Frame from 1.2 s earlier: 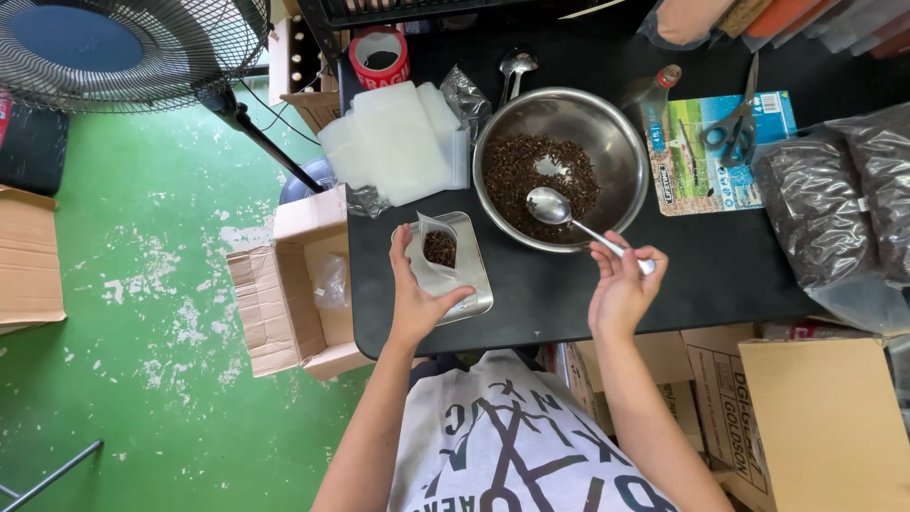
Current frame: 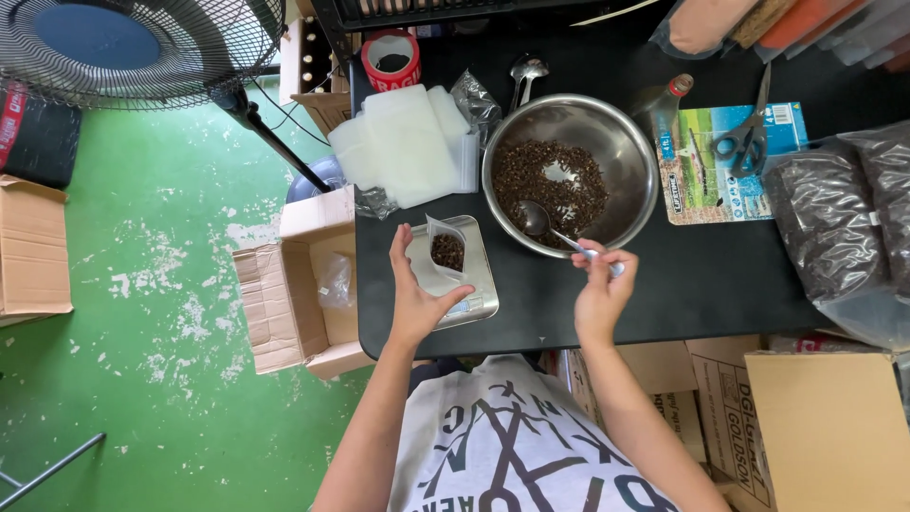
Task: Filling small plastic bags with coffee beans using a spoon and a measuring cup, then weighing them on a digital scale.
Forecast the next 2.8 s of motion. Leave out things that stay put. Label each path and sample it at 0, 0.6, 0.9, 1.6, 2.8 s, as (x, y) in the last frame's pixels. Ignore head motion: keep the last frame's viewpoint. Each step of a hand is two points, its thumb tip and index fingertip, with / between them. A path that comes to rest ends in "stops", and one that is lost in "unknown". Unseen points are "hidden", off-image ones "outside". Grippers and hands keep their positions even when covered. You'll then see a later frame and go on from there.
metal spoon: (567, 240) (601, 241) (602, 241) (511, 266) (575, 246)
right hand: (602, 253)/(603, 260) (644, 266)/(654, 270) (649, 266)/(660, 271) (542, 320)/(542, 337) (602, 266)/(606, 274)

